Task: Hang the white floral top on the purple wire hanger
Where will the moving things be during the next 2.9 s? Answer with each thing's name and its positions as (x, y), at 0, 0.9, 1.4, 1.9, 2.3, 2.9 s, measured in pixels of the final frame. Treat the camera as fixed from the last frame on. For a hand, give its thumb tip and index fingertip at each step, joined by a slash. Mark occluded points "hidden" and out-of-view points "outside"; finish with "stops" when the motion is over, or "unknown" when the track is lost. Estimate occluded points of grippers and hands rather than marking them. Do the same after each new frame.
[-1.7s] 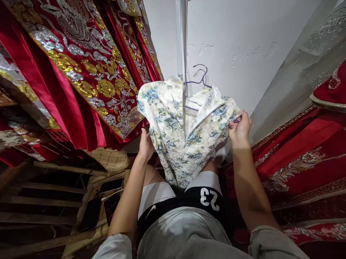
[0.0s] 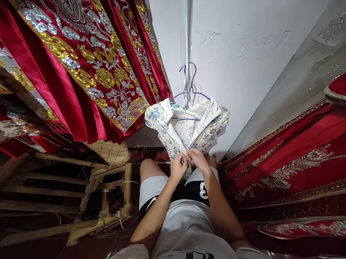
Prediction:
white floral top: (187, 133) (187, 138) (184, 136) (188, 164) (192, 153) (184, 145)
left hand: (185, 161)/(186, 162) (184, 101)/(184, 104) unknown
right hand: (185, 147)/(188, 155) (189, 116)/(188, 123) (189, 148)/(191, 155) (195, 135)/(183, 144) (193, 133)/(191, 130) (211, 123)/(209, 125)

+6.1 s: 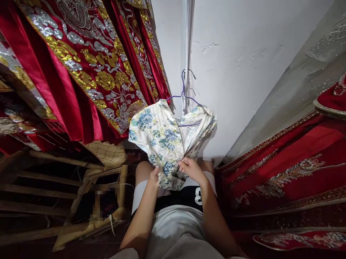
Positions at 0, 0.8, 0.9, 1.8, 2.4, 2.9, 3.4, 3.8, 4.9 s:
white floral top: (170, 140) (176, 139) (178, 136) (183, 135) (182, 138) (187, 137) (182, 163) (186, 157) (182, 146)
right hand: (179, 162)/(181, 168) (182, 163)/(183, 167) (181, 164)/(182, 167) (189, 112)/(186, 117) (187, 121)/(186, 126) (189, 152)/(188, 157) (188, 145)/(178, 152) (186, 137)/(186, 133) (208, 123)/(211, 112)

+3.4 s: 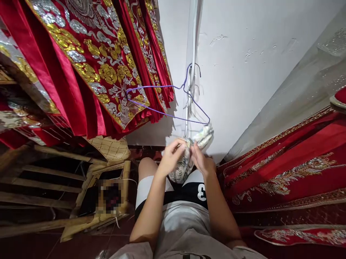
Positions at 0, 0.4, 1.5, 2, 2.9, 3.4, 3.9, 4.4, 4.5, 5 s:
white floral top: (186, 160) (189, 154) (186, 142) (187, 133) (193, 127) (143, 165) (181, 125) (186, 138) (182, 138) (180, 135)
purple wire hanger: (176, 101) (176, 101) (176, 101) (176, 101) (169, 92) (159, 122) (202, 90) (191, 98) stops
left hand: (182, 144)/(185, 147) (182, 157)/(182, 161) (163, 113)/(162, 107) unknown
right hand: (192, 141)/(181, 149) (190, 134)/(191, 130) (212, 120)/(215, 108) (225, 105)/(222, 108) (239, 92)/(214, 92) (188, 145)/(183, 122) (216, 115)/(220, 109) (202, 142)/(201, 135) (193, 152)/(192, 156) (189, 159)/(192, 165)

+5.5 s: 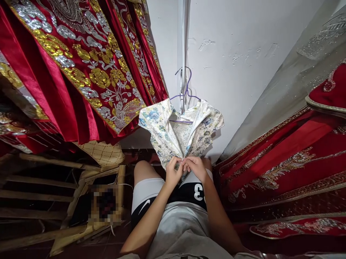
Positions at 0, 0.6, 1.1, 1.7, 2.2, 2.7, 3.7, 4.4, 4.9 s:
white floral top: (181, 135) (182, 134) (184, 138) (184, 134) (179, 163) (187, 165) (173, 147) (179, 137) (188, 136)
left hand: (182, 162)/(183, 165) (184, 168)/(184, 170) (191, 111)/(191, 111) (141, 133)/(142, 135) (180, 147)/(181, 151) (175, 137)/(183, 129) (150, 134)/(149, 138) (157, 108)/(160, 107) unknown
right hand: (183, 159)/(182, 167) (192, 106)/(189, 112) (192, 109)/(189, 118) (189, 147)/(189, 154) (190, 143)/(182, 153) (174, 154)/(181, 152) (195, 122)/(190, 121) (212, 119)/(218, 106) (226, 103)/(213, 108)

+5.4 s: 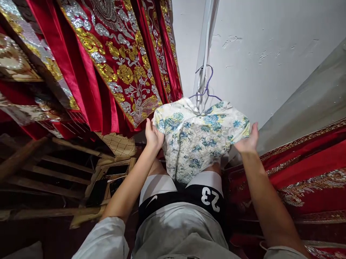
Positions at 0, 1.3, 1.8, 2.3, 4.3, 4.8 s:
white floral top: (197, 137) (157, 170) (190, 121) (185, 138) (186, 130) (191, 141)
purple wire hanger: (205, 96) (181, 129) (189, 113) (196, 101) stops

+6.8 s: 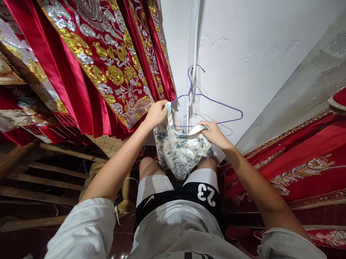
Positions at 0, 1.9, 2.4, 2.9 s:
white floral top: (181, 147) (193, 124) (149, 164) (190, 127)
purple wire hanger: (194, 106) (165, 90) (151, 132) (205, 87)
left hand: (167, 106)/(168, 112) (162, 98)/(158, 105) (169, 103)/(174, 118) unknown
right hand: (202, 130)/(195, 129) (247, 88)/(206, 96) (198, 131)/(197, 137) (245, 110)/(238, 111)

